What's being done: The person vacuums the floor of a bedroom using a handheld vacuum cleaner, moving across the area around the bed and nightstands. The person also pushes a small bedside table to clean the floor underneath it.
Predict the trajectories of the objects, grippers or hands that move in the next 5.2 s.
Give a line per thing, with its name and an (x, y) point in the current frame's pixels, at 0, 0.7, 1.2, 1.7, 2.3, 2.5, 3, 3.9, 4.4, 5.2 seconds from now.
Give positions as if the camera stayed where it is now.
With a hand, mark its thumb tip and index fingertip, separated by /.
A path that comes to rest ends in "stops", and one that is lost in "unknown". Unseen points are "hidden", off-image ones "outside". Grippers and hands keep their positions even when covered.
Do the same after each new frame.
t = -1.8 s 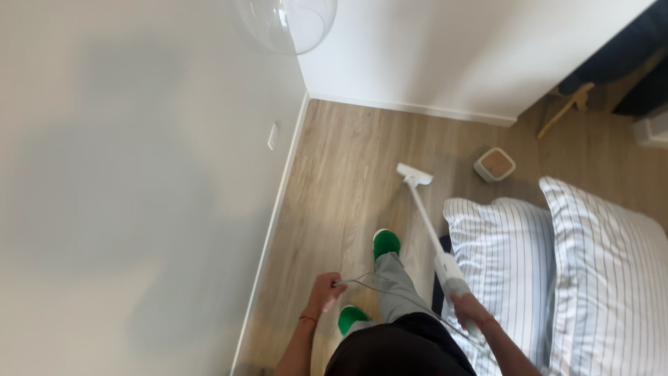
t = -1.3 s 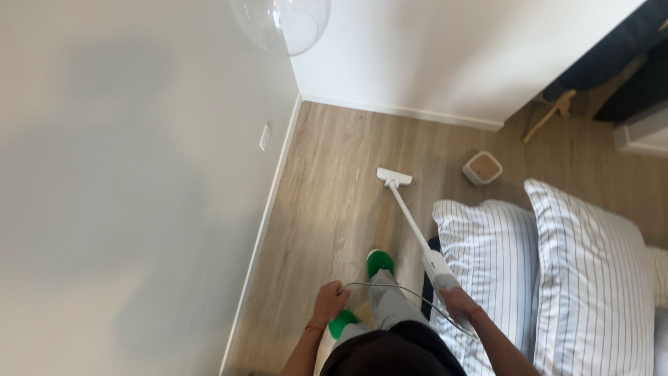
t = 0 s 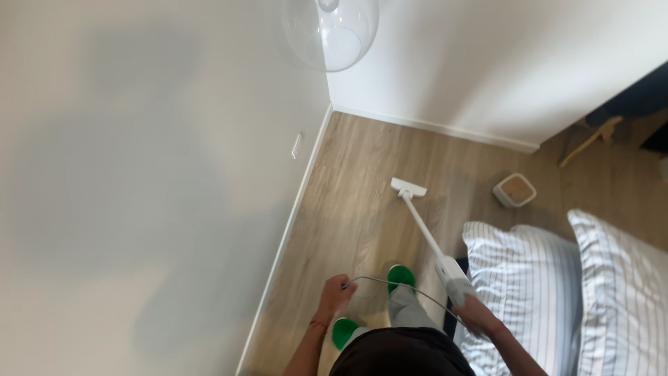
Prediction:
white stick vacuum cleaner: (447, 267) (425, 221) (418, 201) (423, 245) (397, 238) (387, 206) (374, 198) (383, 272) (346, 194) (370, 242)
grey vacuum power cord: (397, 283) (382, 257) (378, 246) (380, 269) (353, 275) (343, 260) (336, 249) (343, 312) (311, 250) (335, 270)
left hand: (354, 283)/(346, 289) (335, 275)/(328, 284) (338, 277)/(334, 287) (339, 271)/(334, 278) (311, 291)/(306, 295) (295, 290)/(292, 297) (298, 291)/(299, 301) (297, 312)/(290, 321) (277, 293)/(273, 307) (292, 280)/(292, 292)
right hand: (453, 307)/(455, 305) (431, 256)/(433, 256) (425, 230)/(423, 229) (436, 285)/(436, 279) (405, 274)/(408, 265) (391, 235)/(394, 235) (382, 224)/(384, 229) (403, 316)/(403, 306) (349, 222)/(350, 223) (390, 275)/(390, 271)

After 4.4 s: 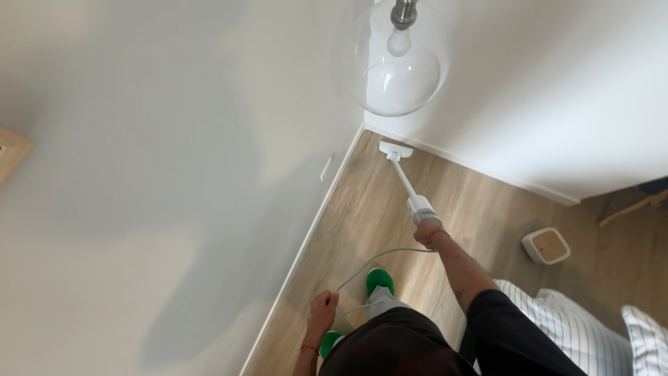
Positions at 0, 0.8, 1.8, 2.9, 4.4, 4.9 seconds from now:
white stick vacuum cleaner: (419, 206) (438, 261) (399, 193) (417, 262) (401, 158) (393, 143)
grey vacuum power cord: (376, 256) (399, 282) (355, 230) (386, 276) (363, 189) (350, 189)
left hand: (336, 293)/(329, 306) (354, 283)/(351, 295) (332, 275)/(335, 287) (344, 283)/(345, 294) (366, 235)/(369, 243) (361, 245)/(365, 253)
right hand: (418, 235)/(419, 236) (457, 300)/(456, 295) (395, 222)/(397, 225) (435, 300)/(438, 298) (401, 190)/(401, 191) (377, 166)/(380, 165)

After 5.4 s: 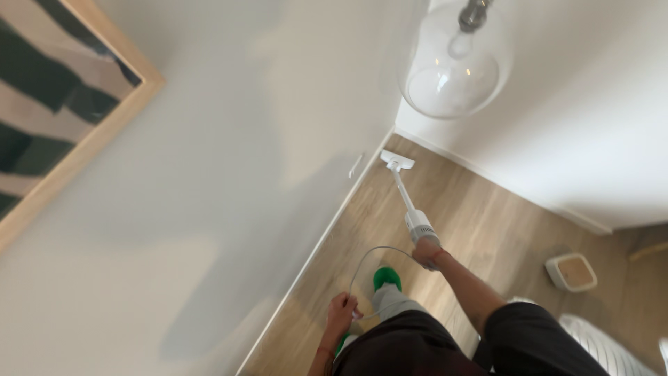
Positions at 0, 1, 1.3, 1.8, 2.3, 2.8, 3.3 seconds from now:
white stick vacuum cleaner: (415, 219) (447, 267) (450, 268) (451, 351) outside (444, 356) (461, 297)
grey vacuum power cord: (371, 250) (409, 300) (401, 297) (397, 352) outside outside outside
left hand: (354, 294)/(356, 305) (373, 326)/(366, 334) (367, 350)/(366, 363) (354, 359)/(351, 366) outside outside (363, 340)/(349, 353)
right hand: (421, 260)/(420, 258) (460, 311)/(463, 311) (453, 288)/(463, 293) outside outside outside (464, 323)/(467, 333)

